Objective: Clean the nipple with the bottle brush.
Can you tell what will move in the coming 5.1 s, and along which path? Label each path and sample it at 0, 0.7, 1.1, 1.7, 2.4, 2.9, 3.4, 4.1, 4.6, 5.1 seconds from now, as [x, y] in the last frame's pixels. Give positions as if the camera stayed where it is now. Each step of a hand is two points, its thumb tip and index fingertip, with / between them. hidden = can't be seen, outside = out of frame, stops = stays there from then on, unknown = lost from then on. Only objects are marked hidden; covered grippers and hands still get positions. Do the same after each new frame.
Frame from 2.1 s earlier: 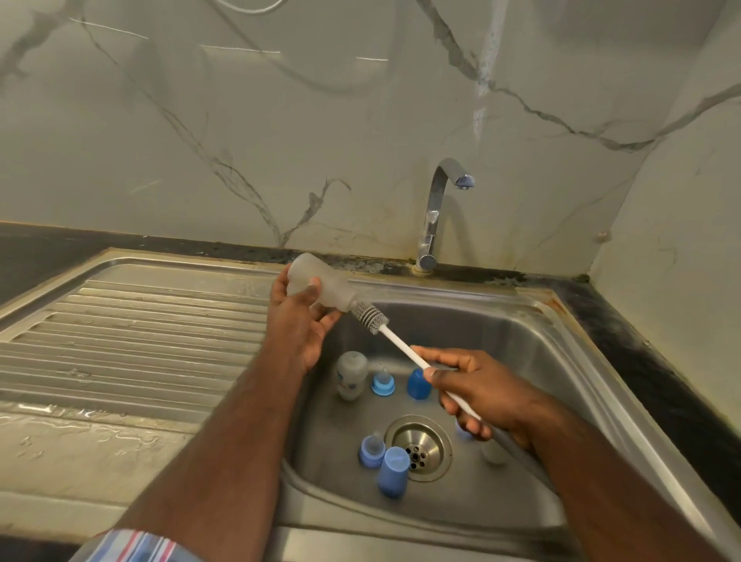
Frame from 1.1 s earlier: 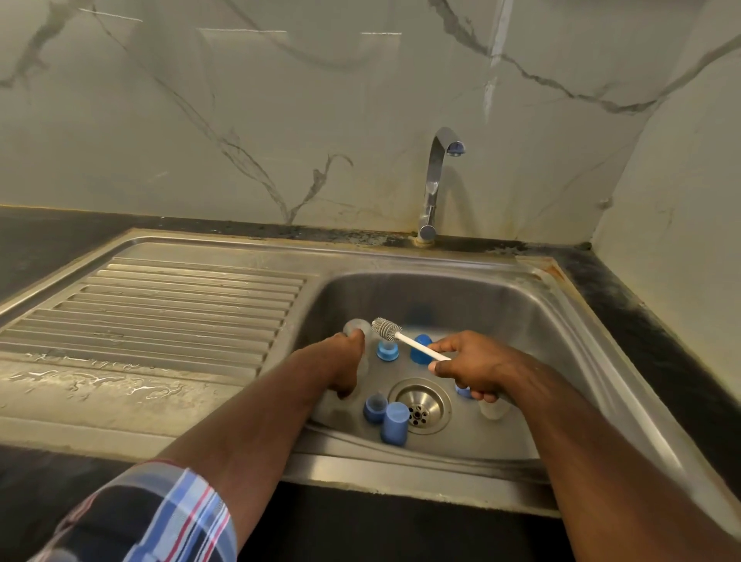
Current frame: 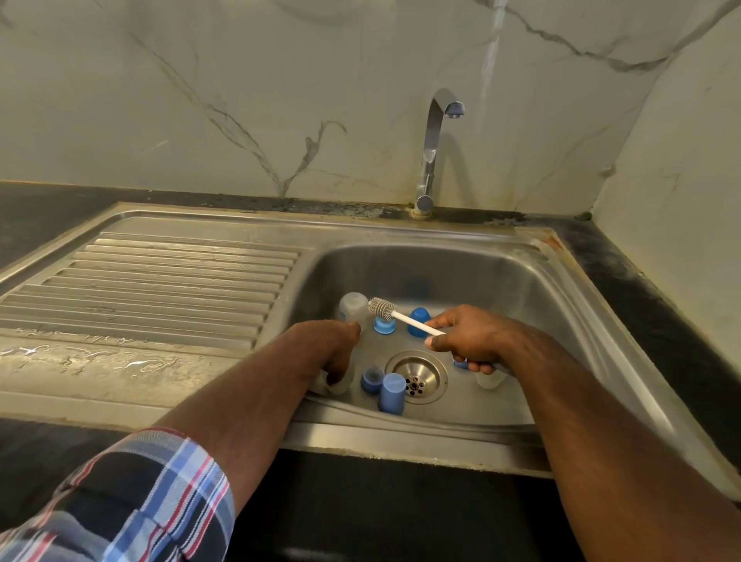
white and grey bottle brush: [426, 328] [430, 325] [431, 323] [437, 313] [420, 297] [409, 298] [404, 295] [411, 287] stops
bottle nipple with blue ring: [372, 379] [371, 381] [372, 380] [385, 347] [352, 265] [361, 259] stops
left hand: [333, 384]/[351, 333] [377, 364]/[388, 346] [376, 358]/[382, 345] [381, 323]/[383, 321] [345, 253]/[352, 261] [356, 248]/[359, 253] [352, 244]/[355, 245] [351, 247]/[347, 242] [348, 243]/[347, 244] [354, 243]/[350, 244]
right hand: [430, 339]/[426, 336] [431, 335]/[429, 333] [432, 334]/[429, 330] [434, 321]/[431, 315] [431, 300]/[417, 295] [417, 299]/[401, 280] [408, 296]/[394, 281] [417, 288]/[405, 269] stops

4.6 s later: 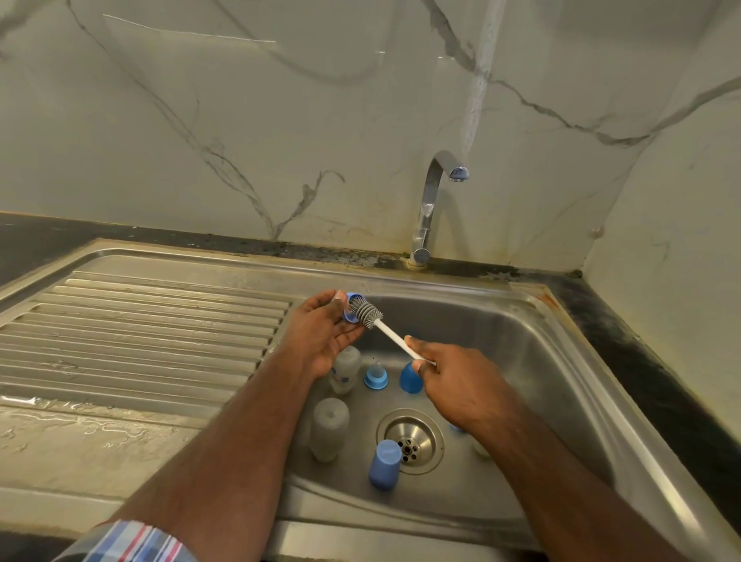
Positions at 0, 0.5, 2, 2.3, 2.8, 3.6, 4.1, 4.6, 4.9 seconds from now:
right hand: [415, 352]/[404, 328] [419, 356]/[408, 331] [410, 361]/[395, 339] [410, 357]/[399, 334] [409, 363]/[393, 339] [406, 356]/[386, 335] [405, 357]/[386, 335] [402, 357]/[385, 331] [412, 355]/[397, 329]

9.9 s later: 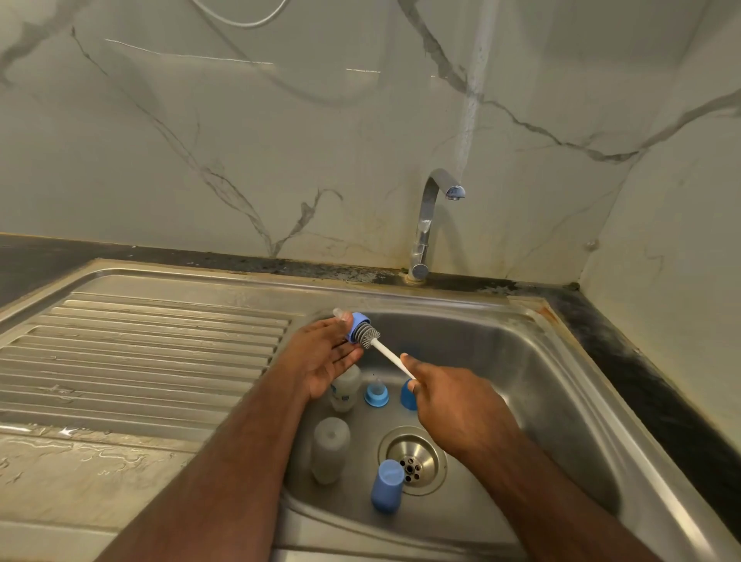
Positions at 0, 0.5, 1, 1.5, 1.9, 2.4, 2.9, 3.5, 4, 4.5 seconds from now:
white and grey bottle brush: [404, 369] [403, 367] [398, 368] [396, 369] [404, 361] [393, 368] [395, 369] [409, 369] [401, 355] [412, 347]
bottle nipple with blue ring: [355, 324] [360, 317] [359, 313] [360, 318] [359, 316] [345, 314] [344, 313] [342, 312] [351, 322] [372, 324]
left hand: [350, 317]/[353, 321] [350, 319]/[358, 318] [345, 315]/[356, 311] [349, 315]/[358, 316] [348, 312]/[354, 313] [335, 310]/[339, 312] [332, 309]/[337, 310] [335, 311]/[337, 307] [348, 319]/[351, 309] [366, 326]/[370, 315]
right hand: [411, 370]/[402, 341] [409, 369]/[397, 344] [407, 373]/[389, 360] [399, 372]/[386, 347] [409, 365]/[399, 329] [397, 371]/[384, 347] [402, 372]/[389, 347] [415, 374]/[398, 351] [406, 359]/[398, 333] [411, 352]/[407, 323]

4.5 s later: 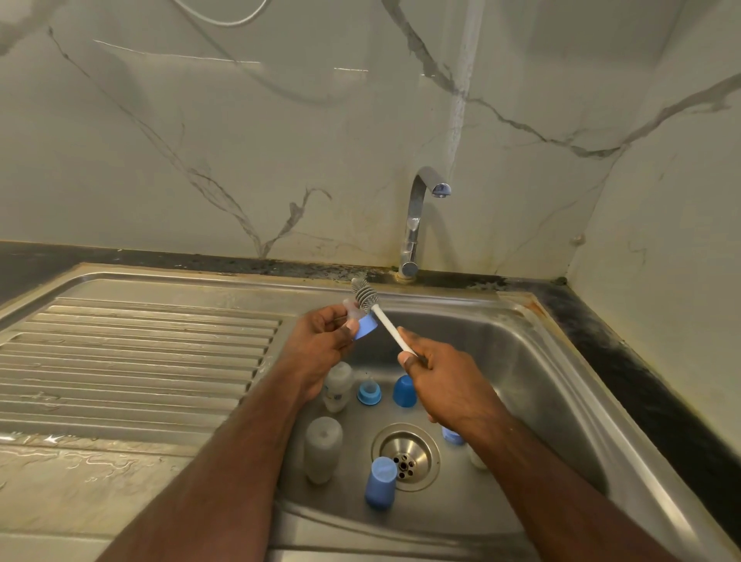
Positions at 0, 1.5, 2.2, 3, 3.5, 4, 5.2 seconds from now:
white and grey bottle brush: [402, 344] [399, 352] [408, 355] [407, 352] [410, 356] [417, 346] [400, 349]
bottle nipple with blue ring: [362, 322] [354, 327] [366, 325] [369, 328] [357, 320] [363, 320] [329, 305]
left hand: [356, 324]/[360, 313] [350, 322]/[353, 311] [373, 329]/[363, 311] [376, 332]/[373, 324] [365, 322]/[353, 303] [366, 323]/[361, 304] [323, 297]/[338, 303]
right hand: [401, 349]/[397, 320] [403, 358]/[397, 330] [407, 355]/[404, 329] [408, 352]/[406, 325] [413, 358]/[405, 332] [416, 349]/[413, 323] [399, 356]/[392, 325]

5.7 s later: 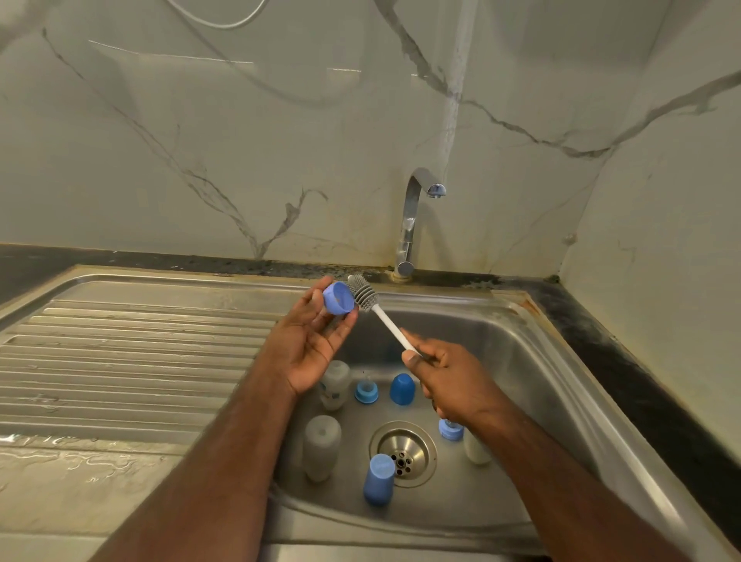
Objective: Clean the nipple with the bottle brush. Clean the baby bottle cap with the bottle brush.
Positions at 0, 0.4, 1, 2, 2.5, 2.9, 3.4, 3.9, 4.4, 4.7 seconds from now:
white and grey bottle brush: [406, 344] [404, 346] [404, 348] [427, 359] [425, 365] stops
bottle nipple with blue ring: [338, 299] [350, 318] [356, 323] [353, 442] [349, 451] [348, 450] [349, 451] [349, 452] [351, 458] hidden
left hand: [327, 297]/[332, 283] [354, 317]/[343, 297] [361, 328]/[351, 302] [353, 421]/[355, 412] [354, 429]/[355, 415] [349, 431]/[354, 415] [333, 456]/[322, 418] [350, 448]/[327, 414] [393, 467]/[397, 435] [384, 472]/[401, 445]
right hand: [407, 351]/[401, 326] [407, 349]/[399, 322] [407, 349]/[401, 325] [428, 366]/[422, 366] [426, 370]/[422, 373] [425, 372]/[423, 375] [422, 373]/[421, 378] stops

